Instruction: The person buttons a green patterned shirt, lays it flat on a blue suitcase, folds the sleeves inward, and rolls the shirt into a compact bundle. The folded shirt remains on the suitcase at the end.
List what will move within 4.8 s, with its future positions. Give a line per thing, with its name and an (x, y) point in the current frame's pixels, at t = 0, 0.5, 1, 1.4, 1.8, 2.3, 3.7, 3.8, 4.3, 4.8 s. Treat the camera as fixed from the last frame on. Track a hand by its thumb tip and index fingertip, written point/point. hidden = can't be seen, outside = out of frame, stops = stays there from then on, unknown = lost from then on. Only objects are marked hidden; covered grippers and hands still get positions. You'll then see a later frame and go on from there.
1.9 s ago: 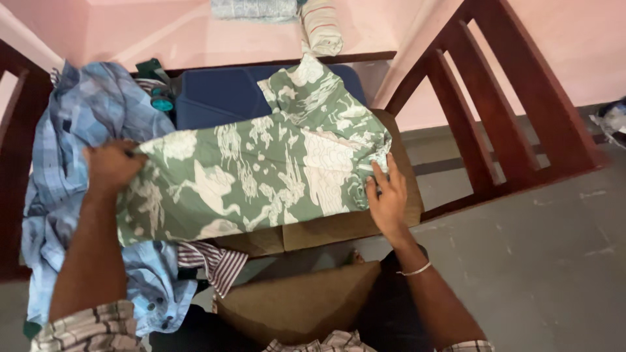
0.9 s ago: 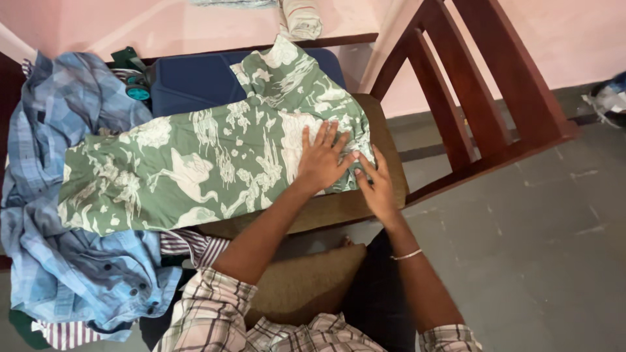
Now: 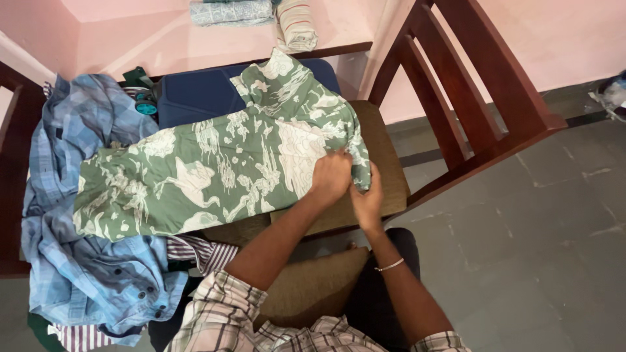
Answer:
green patterned shirt: (235, 164) (236, 165) (239, 166) (248, 171) (249, 176) (246, 171) (218, 165) stops
left hand: (346, 167)/(345, 164) (370, 152)/(350, 166) (303, 112)/(293, 103) (254, 95)/(231, 86) (258, 87)/(247, 79) (256, 76)/(256, 62) (276, 116)/(275, 113) (278, 124)/(277, 121) (276, 126)/(270, 124) (276, 139)/(256, 137)
right hand: (350, 180)/(367, 161) (354, 180)/(371, 162) (377, 172)/(422, 168) (343, 120)/(358, 100) (299, 79)/(306, 80) (301, 56)/(301, 57) (332, 112)/(321, 102) (336, 109)/(333, 95) (325, 117)/(338, 95) (273, 129)/(275, 102)

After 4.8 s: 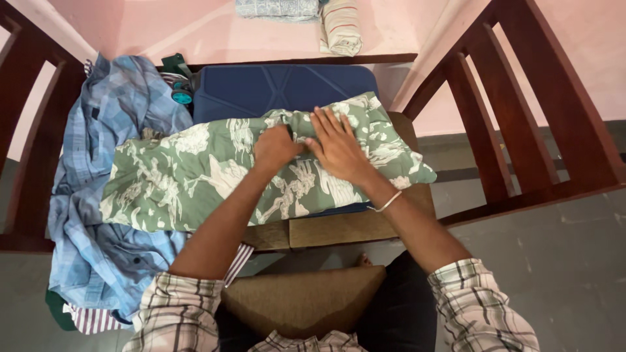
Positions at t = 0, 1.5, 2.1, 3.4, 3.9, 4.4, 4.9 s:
green patterned shirt: (249, 168) (250, 162) (237, 144) (234, 142) (229, 139) (229, 146) (230, 145)
left hand: (309, 148)/(288, 143) (128, 121)/(119, 115) (156, 194)/(166, 155) (236, 147)/(240, 123) (381, 174)/(384, 153) (372, 181)/(373, 165) (385, 173)/(384, 151)
right hand: (309, 139)/(313, 111) (319, 151)/(328, 123) (307, 126)/(319, 101) (406, 166)/(421, 154) (398, 159)/(393, 153) (387, 173)/(385, 151) (379, 176)/(380, 156)

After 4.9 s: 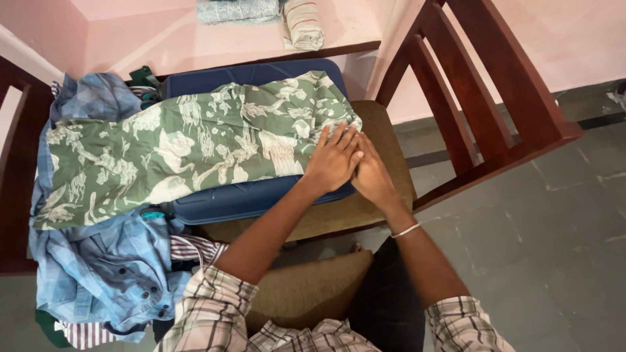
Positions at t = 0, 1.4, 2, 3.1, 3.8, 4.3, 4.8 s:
left hand: (358, 154)/(356, 133) (348, 126)/(332, 138) (330, 117)/(321, 103) (323, 127)/(315, 126) (335, 144)/(328, 136) (312, 150)/(313, 132) (314, 152)/(313, 145)
right hand: (353, 157)/(351, 138) (333, 157)/(337, 142) (326, 165)/(321, 139) (313, 166)/(321, 148) (323, 120)/(316, 111) (317, 156)/(323, 131) (328, 158)/(333, 129)

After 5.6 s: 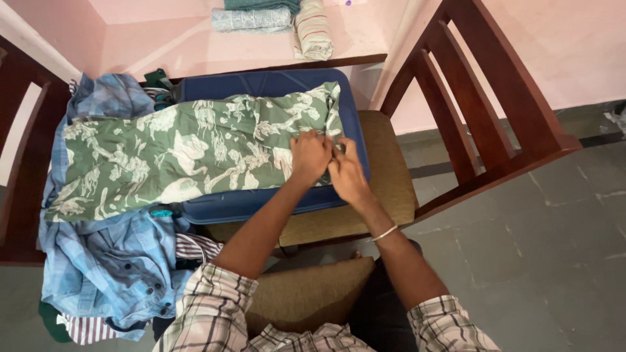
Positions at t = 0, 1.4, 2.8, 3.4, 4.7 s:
left hand: (329, 139)/(324, 142) (333, 148)/(325, 141) (323, 124)/(317, 122) (335, 117)/(318, 133) (307, 127)/(296, 105)
right hand: (332, 160)/(331, 146) (298, 122)/(290, 112) (328, 163)/(347, 148) (316, 174)/(315, 151) (305, 159)/(310, 147)

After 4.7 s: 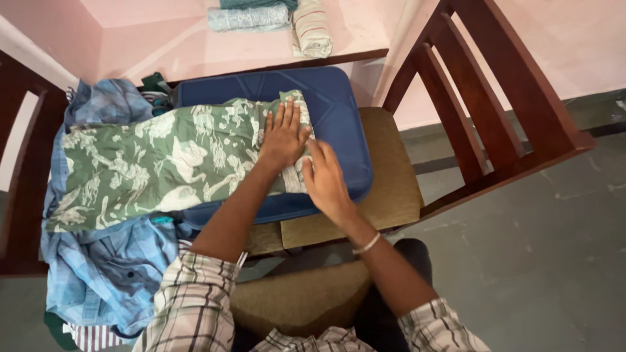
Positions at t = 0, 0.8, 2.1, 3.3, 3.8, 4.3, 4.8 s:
green patterned shirt: (196, 158) (192, 159) (196, 153) (212, 161) (213, 162) (207, 162) (212, 162)
left hand: (307, 129)/(295, 106) (281, 121)/(279, 98) (291, 131)/(286, 114) (304, 126)/(295, 103) (300, 130)/(294, 106) (299, 131)/(292, 106) (299, 130)/(285, 107)
right hand: (305, 164)/(311, 150) (294, 171)/(301, 147) (303, 171)/(317, 157) (294, 191)/(299, 164) (294, 138)/(304, 116) (294, 186)/(301, 159) (317, 175)/(328, 160)

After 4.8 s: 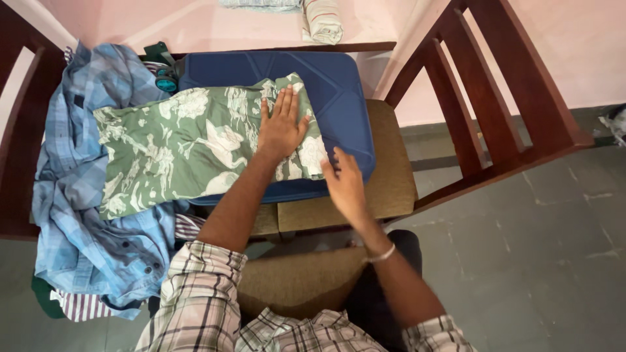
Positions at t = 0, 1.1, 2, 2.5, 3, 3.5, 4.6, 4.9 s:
green patterned shirt: (217, 142) (232, 143) (231, 138) (232, 137) (230, 140) (229, 141) (242, 141) (241, 139)
left hand: (307, 117)/(294, 92) (305, 106)/(294, 98) (296, 76)/(299, 78) (304, 80)/(301, 81) (295, 81)/(297, 82) (298, 79)/(293, 80) (300, 112)/(300, 112) (314, 114)/(299, 100)
right hand: (324, 162)/(335, 149) (308, 170)/(308, 143) (302, 177)/(299, 148) (302, 178)/(298, 148) (294, 194)/(294, 167) (321, 155)/(326, 136) (316, 162)/(325, 157) (309, 161)/(326, 147)

